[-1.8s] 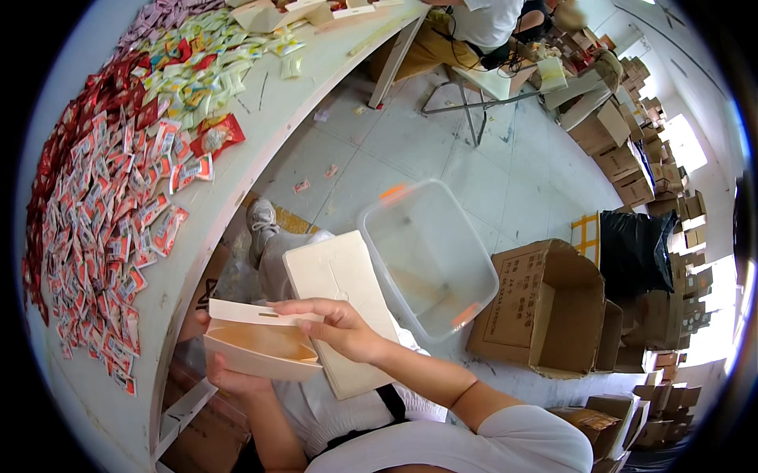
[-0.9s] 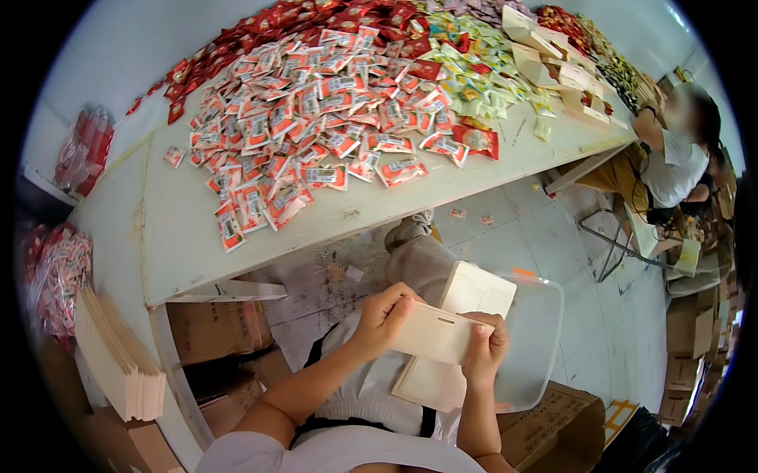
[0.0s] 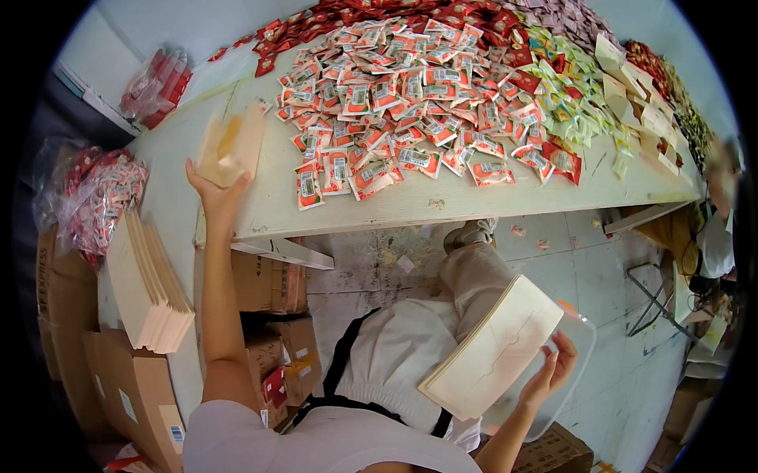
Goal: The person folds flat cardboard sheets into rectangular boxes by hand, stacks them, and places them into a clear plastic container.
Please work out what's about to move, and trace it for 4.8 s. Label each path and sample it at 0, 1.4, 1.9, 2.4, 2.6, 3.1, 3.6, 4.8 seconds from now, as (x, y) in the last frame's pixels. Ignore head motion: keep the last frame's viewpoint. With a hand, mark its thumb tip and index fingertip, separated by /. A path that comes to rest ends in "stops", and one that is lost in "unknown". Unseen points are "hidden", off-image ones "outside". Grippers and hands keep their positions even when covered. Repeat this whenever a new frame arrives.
cream cardboard box: (231, 144) (258, 126) stops
cream foldable cardboard box blank: (493, 348) (533, 336) (536, 309) (571, 297) (539, 279) (529, 286) (505, 252) (435, 346)
left hand: (241, 172)/(199, 158) (460, 367)/(475, 324) (486, 356)/(505, 344) (498, 348)/(501, 303) (496, 363)/(505, 350) (494, 369)/(503, 353) (493, 349)/(500, 338) (477, 374)/(486, 361)
right hand: (555, 352)/(564, 336) (545, 361)/(553, 345) (502, 394)/(524, 374) (515, 364)/(548, 345) (511, 370)/(531, 351) (507, 372)/(520, 339) (505, 351)/(514, 321) (571, 330)/(547, 340)

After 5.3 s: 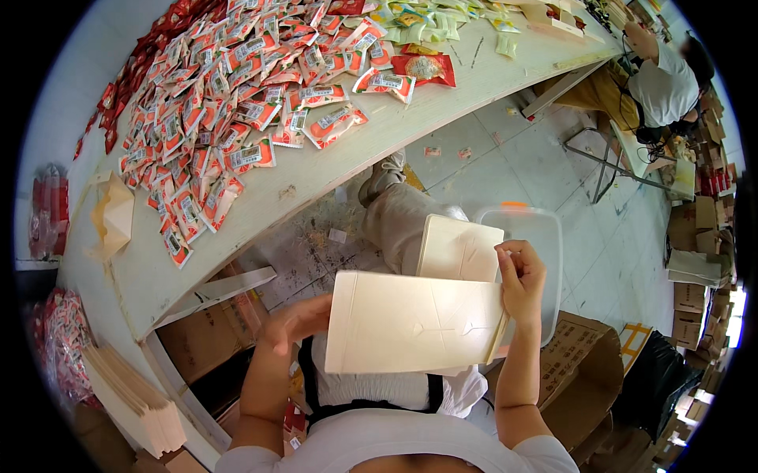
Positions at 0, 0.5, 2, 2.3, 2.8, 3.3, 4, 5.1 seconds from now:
cream foldable cardboard box blank: (415, 322) (425, 171) (393, 210) (386, 206) (415, 213) (429, 207) (325, 246) (437, 285)
left hand: (304, 342)/(350, 314) (360, 270)/(368, 248) (421, 307)/(419, 280) (417, 302)/(413, 275) (430, 306)/(426, 279) (446, 304)/(437, 256) (306, 264)/(305, 245) (408, 291)/(416, 275)
right hand: (500, 253)/(499, 252) (467, 331)/(500, 247) (443, 298)/(451, 271) (443, 299)/(455, 267) (457, 295)/(464, 259) (482, 269)/(480, 247) (466, 257)/(467, 251) (475, 278)/(476, 244)

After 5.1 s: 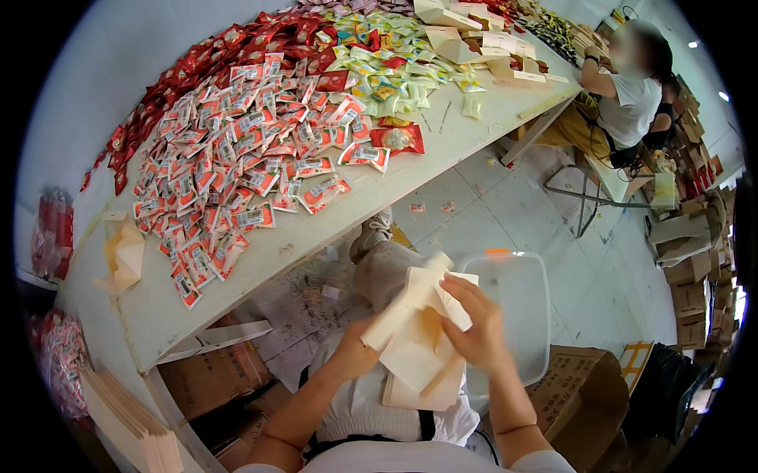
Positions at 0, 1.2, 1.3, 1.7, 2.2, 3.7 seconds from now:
cream foldable cardboard box blank: (417, 325) (395, 286) (395, 287) (368, 321) (377, 334) (392, 353)
left hand: (392, 332)/(399, 318) (369, 297)/(373, 281) (369, 300)/(373, 292) (322, 275)/(374, 267) (328, 297)/(378, 293) (361, 401)/(387, 329)
right hand: (451, 316)/(448, 286) (412, 303)/(410, 299) (411, 303)/(416, 310) (366, 351)/(378, 336) (353, 377)/(360, 350) (366, 387)/(359, 366)

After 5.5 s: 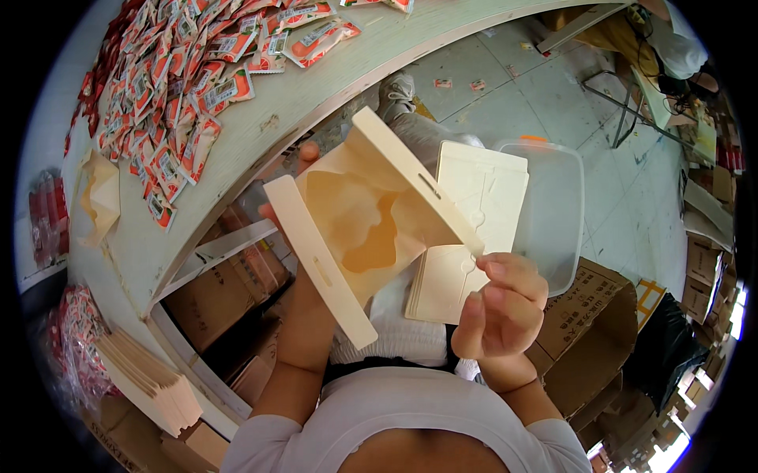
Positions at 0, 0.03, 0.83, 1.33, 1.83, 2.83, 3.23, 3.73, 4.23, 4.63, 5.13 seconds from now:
cream foldable cardboard box blank: (361, 225) (364, 220) (380, 221) (383, 209) (374, 218) (373, 190) (391, 205) (407, 234) (398, 242) (403, 244) (427, 246)
left hand: (257, 208)/(314, 151) (260, 202)/(318, 149) (321, 165)/(369, 161) (342, 165)/(383, 165) (312, 186)/(375, 169) (380, 212)/(322, 138) (357, 244)/(335, 170) (360, 250)/(354, 191) (387, 241)/(373, 189) (380, 241)/(368, 191) (394, 210)/(395, 194)
right hand: (473, 286)/(485, 293) (469, 286)/(481, 291) (419, 274)/(378, 229) (409, 281)/(386, 245) (410, 282)/(363, 277) (444, 233)/(439, 229) (453, 257)/(515, 211) (459, 280)/(470, 242) (493, 288)/(470, 240) (469, 256)/(477, 229) (472, 222)/(463, 217)

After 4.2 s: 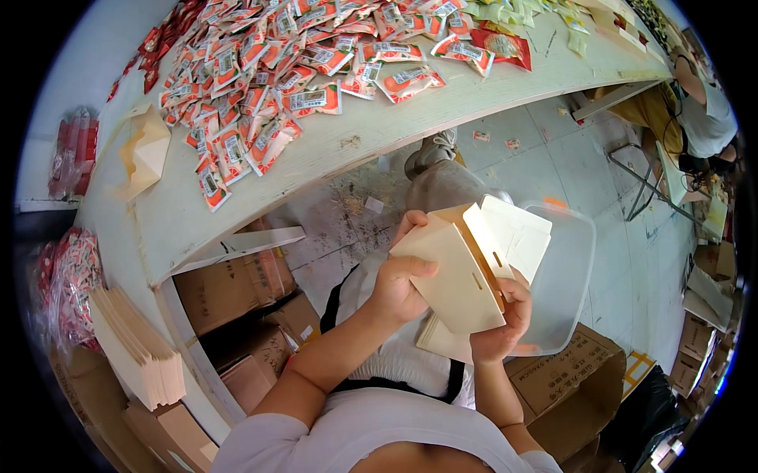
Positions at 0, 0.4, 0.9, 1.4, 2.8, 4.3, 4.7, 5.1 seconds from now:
cream foldable cardboard box blank: (452, 270) (453, 272) (464, 280) (459, 274) (157, 151) stops
flat cream cardboard sheet: (509, 242) (509, 242) (509, 242) (509, 242) (509, 242) (436, 252) (479, 258) (503, 277)
left hand: (430, 270)/(426, 224) (423, 269)/(421, 223) (441, 245)/(441, 232) (423, 227)/(430, 244) (155, 186)/(103, 191) (408, 266)/(417, 248) (445, 290)/(438, 250) (463, 317)/(454, 270)
right hand: (512, 325)/(495, 283) (495, 295)/(503, 275) (499, 268)/(491, 263) (490, 273)/(490, 259) (537, 289)/(564, 270) (465, 290)/(489, 240) (501, 310)/(517, 284) (502, 336)/(518, 317)

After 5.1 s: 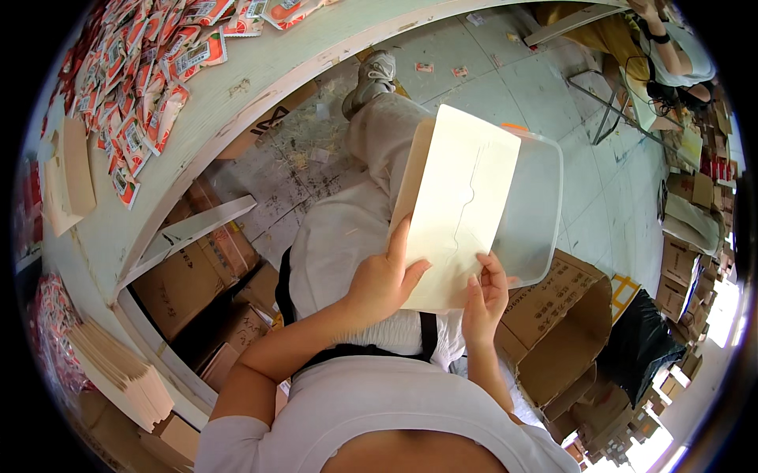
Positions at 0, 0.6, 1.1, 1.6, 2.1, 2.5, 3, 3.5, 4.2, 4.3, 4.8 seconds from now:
flat cream cardboard sheet: (462, 210) (464, 219) (471, 230) (428, 175) (455, 151) (470, 140) (494, 126) (362, 53) (446, 183) (426, 96) (479, 112)
left hand: (423, 263)/(402, 211) (425, 277)/(400, 222) (402, 279)/(392, 234) (382, 262)/(398, 227) (438, 270)/(447, 240) (441, 239)/(450, 225) (452, 240)/(460, 222) (381, 223)/(363, 181) (344, 187)/(352, 167) (344, 169)/(352, 150) (405, 221)/(415, 184)
right hand: (472, 277)/(488, 253) (483, 291)/(488, 262) (489, 276)/(492, 258) (475, 283)/(490, 207) (486, 232)/(527, 217) (470, 249)/(489, 224) (477, 247)/(480, 233) (405, 256)/(397, 208) (590, 200)/(574, 180) (590, 217)/(587, 175) (464, 249)/(489, 229)

